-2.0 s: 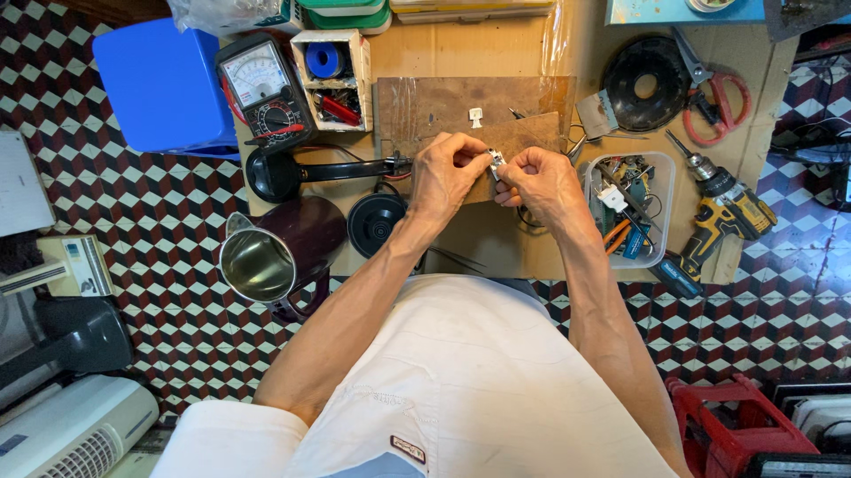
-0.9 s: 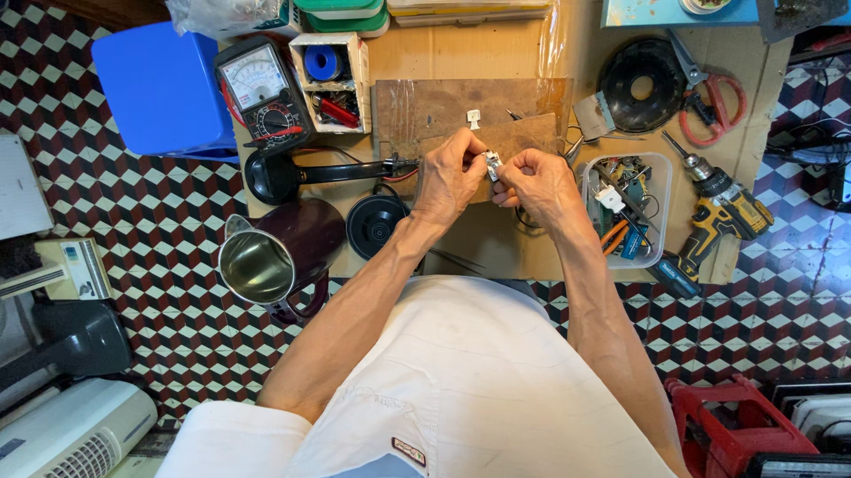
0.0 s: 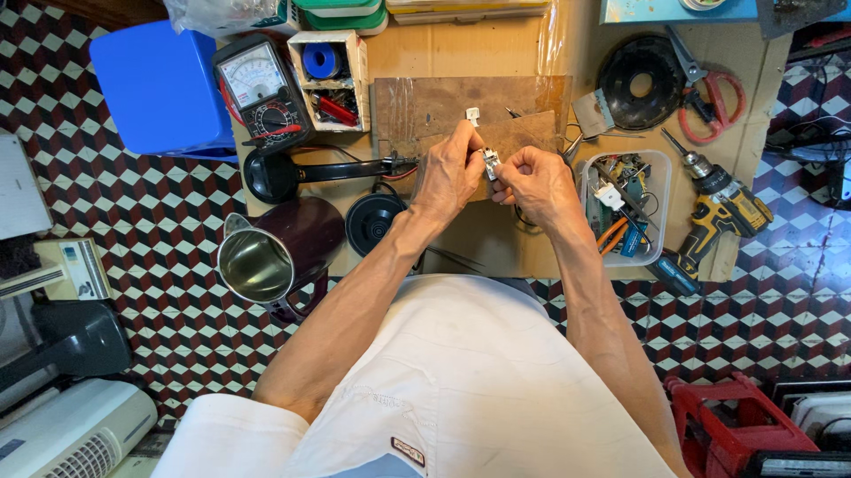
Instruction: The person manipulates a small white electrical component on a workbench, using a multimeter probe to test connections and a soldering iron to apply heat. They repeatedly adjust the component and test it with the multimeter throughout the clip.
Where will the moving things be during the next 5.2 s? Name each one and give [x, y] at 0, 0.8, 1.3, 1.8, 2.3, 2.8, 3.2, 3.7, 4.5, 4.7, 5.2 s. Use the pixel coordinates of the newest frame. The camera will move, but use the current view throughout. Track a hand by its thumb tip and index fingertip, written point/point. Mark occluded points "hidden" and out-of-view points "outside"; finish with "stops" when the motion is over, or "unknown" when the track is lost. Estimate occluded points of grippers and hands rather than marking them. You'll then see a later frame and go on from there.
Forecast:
small white switch component: [491, 163] [492, 163] [492, 164] [492, 164] [494, 164] [491, 163] [488, 161] [490, 160] [514, 163] [499, 170] [504, 168]
thin grey metal strip: hidden hidden hidden hidden hidden hidden hidden [479, 143] [497, 159] [481, 157] [404, 88]
left hand: [478, 152]/[473, 143] [479, 150]/[474, 142] [480, 150]/[476, 143] [479, 154]/[476, 147] [480, 158]/[476, 149] [480, 153]/[475, 148] [477, 143]/[470, 135] [469, 132]/[464, 129] [481, 156]/[478, 156] [471, 151]/[466, 152] [391, 91]/[389, 96]
right hand: [497, 164]/[503, 175] [500, 166]/[505, 176] [500, 165]/[506, 177] [502, 167]/[507, 178] [501, 165]/[506, 176] [500, 165]/[505, 175] [499, 165]/[503, 174] [496, 165]/[503, 175] [555, 153]/[544, 149] [539, 161]/[541, 150] [497, 178]/[510, 166]

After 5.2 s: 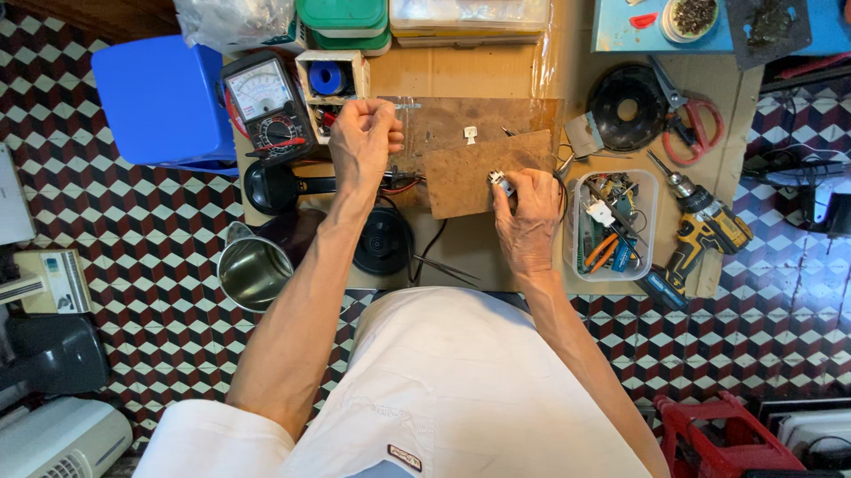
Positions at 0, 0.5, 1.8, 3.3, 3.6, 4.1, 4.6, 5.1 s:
small white switch component: [501, 182] [518, 189] [376, 267] [462, 291] [449, 240] [400, 218] [391, 211] [385, 216]
thin grey metal strip: [408, 106] [491, 178] [507, 179] stops
black multimeter probe: hidden hidden hidden hidden [582, 151] [690, 259] [662, 250] [777, 320]
left hand: [396, 109]/[394, 113] [477, 163]/[477, 167] [372, 261]/[372, 258] [454, 321]/[450, 286] [431, 262]/[438, 232] [382, 221]/[395, 202] [375, 215]/[387, 198] [368, 217]/[379, 199]
right hand: [496, 190]/[509, 179] [523, 194]/[522, 180] [486, 259]/[491, 267] [546, 148]/[563, 138] [566, 176]/[567, 188] [649, 274]/[647, 268] [637, 238]/[626, 238] [760, 290]/[736, 289]

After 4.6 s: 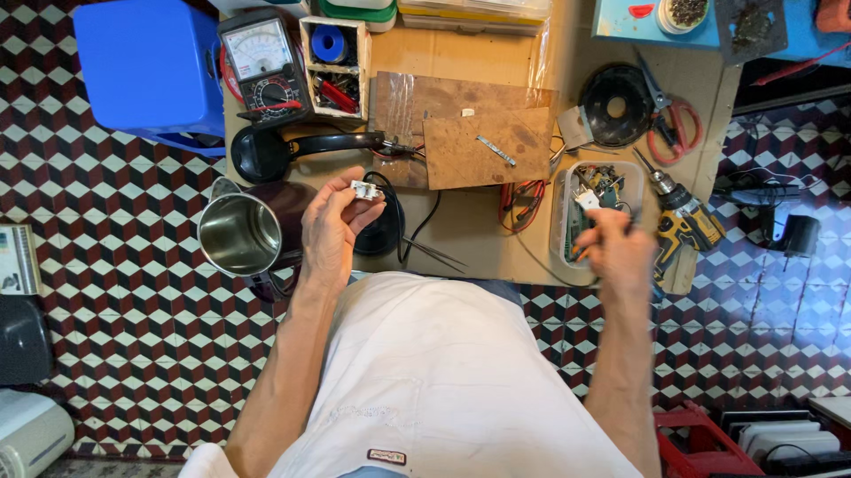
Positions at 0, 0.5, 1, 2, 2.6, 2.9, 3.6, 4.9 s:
small white switch component: [364, 190] [358, 195] [378, 211] [438, 167] [469, 142] stops
black multimeter probe: [625, 226] [733, 275] hidden hidden [503, 223] [475, 205] [484, 166] [481, 164]
red multimeter probe: [505, 199] [505, 199] [513, 213] [529, 240] [487, 195] [437, 178] [438, 161] [441, 154]
left hand: [348, 190]/[360, 175] [340, 193]/[352, 177] [354, 208]/[371, 192] [429, 161]/[434, 149] [447, 188]/[440, 172] [442, 159]/[450, 147] [457, 155]/[459, 145] [455, 152]/[460, 143]
right hand: [602, 215]/[592, 218] [716, 247]/[694, 251] [500, 199]/[512, 186] [518, 251]/[517, 249] [481, 223]/[483, 207] [467, 211]/[464, 199] [489, 164]/[481, 153] [484, 160]/[477, 150]

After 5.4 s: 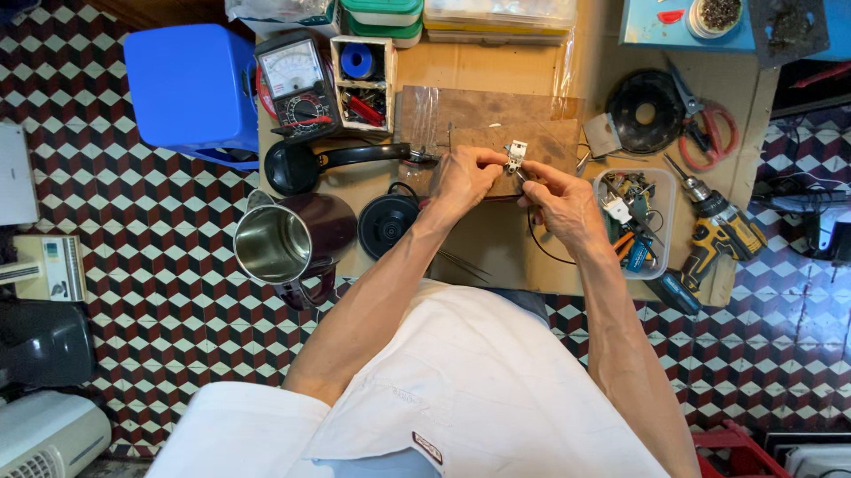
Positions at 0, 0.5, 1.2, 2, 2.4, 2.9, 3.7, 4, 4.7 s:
small white switch component: [516, 155] [516, 155] [516, 155] [516, 155] [516, 155] [516, 155] [520, 153] [523, 145] [628, 59]
black multimeter probe: [524, 181] [522, 178] [512, 177] [517, 179] [520, 179] [519, 177] [533, 168] [575, 153] outside
red multimeter probe: [484, 166] [484, 165] [487, 161] [485, 165] [484, 167] [483, 167] [503, 159] [499, 151] [591, 75]
left hand: [500, 165]/[504, 155] [498, 167]/[504, 157] [495, 163]/[503, 153] [495, 167]/[504, 158] [494, 167]/[503, 158] [496, 170]/[502, 160] [514, 175]/[515, 135] [528, 152]/[512, 142] [637, 68]/[622, 48]
right hand: [527, 184]/[523, 165] [526, 181]/[523, 163] [525, 178]/[521, 161] [525, 181]/[522, 162] [525, 182]/[523, 164] [525, 183]/[523, 165] [533, 180]/[528, 163] [559, 161]/[555, 155] [660, 48]/[639, 54]

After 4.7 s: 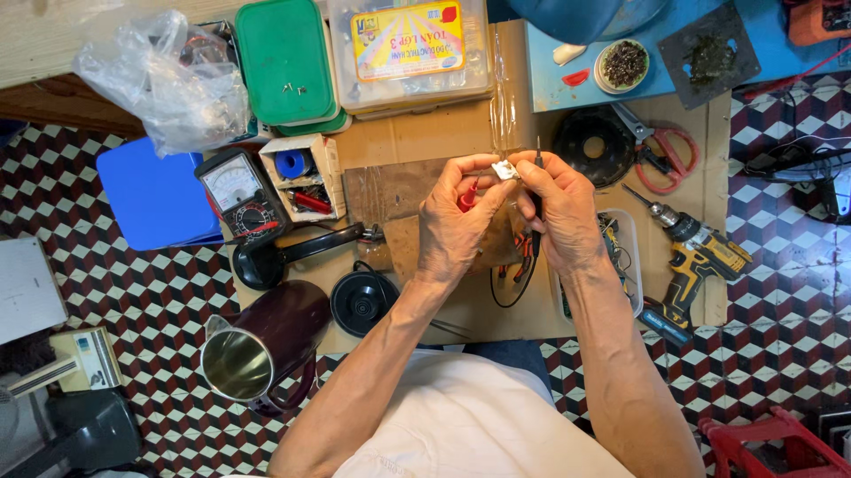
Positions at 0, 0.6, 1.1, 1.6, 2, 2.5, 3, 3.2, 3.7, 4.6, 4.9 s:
small white switch component: [505, 170] [502, 138] [504, 129] [501, 137] [488, 145] [471, 130] [499, 131] [498, 126] [499, 135] [499, 139] [504, 141]
black multimeter probe: [537, 193] [538, 187] [640, 200] [451, 327] stops
red multimeter probe: [467, 199] [469, 198] [481, 200] [480, 204] [475, 196] [505, 189] [602, 195] [595, 187] [589, 166] stops
left hand: [507, 189]/[493, 166] [495, 149]/[498, 133] [487, 126]/[509, 110] [480, 135]/[503, 118] [471, 145]/[483, 120] [459, 134]/[467, 107] [480, 136]/[495, 110] [484, 139]/[488, 103] [505, 152]/[489, 118] [505, 156]/[490, 123] [508, 160]/[496, 126]
right hand: [527, 164]/[513, 165] [545, 139]/[523, 129] [664, 152]/[653, 122] [551, 215]/[526, 201] [496, 228]/[507, 206] [499, 239]/[505, 216] [598, 176]/[587, 157] [560, 160]/[581, 143] [563, 147]/[576, 136] [560, 154]/[572, 141] [564, 155]/[574, 144]

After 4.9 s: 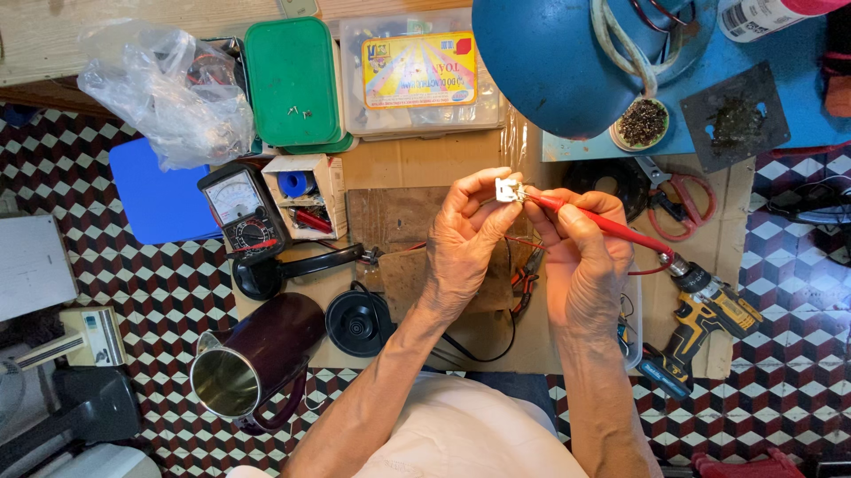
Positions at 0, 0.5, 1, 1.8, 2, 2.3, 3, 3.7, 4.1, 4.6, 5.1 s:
small white switch component: [509, 190] [510, 193] [501, 191] [499, 189] [492, 187] [491, 189] [396, 251] [438, 254] [485, 247] [506, 279] [647, 389]
red multimeter probe: [598, 222] [597, 223] [595, 222] [596, 221] [587, 218] [577, 216] [453, 318] [471, 387] stops
left hand: [511, 210]/[503, 172] [511, 211]/[503, 176] [506, 208]/[497, 173] [503, 205]/[495, 169] [492, 202]/[485, 165] [488, 202]/[487, 168] [391, 269]/[393, 226] [434, 270]/[433, 241] [476, 260]/[468, 232] [506, 296]/[489, 263] [623, 383]/[601, 334]
right hand: [569, 212]/[581, 201] [569, 213]/[579, 201] [559, 209]/[573, 198] [550, 205]/[562, 194] [533, 199]/[550, 191] [527, 201]/[541, 193] [442, 310]/[448, 304] outside/[829, 373] outside [841, 399]/[847, 311] [733, 458]/[703, 406]

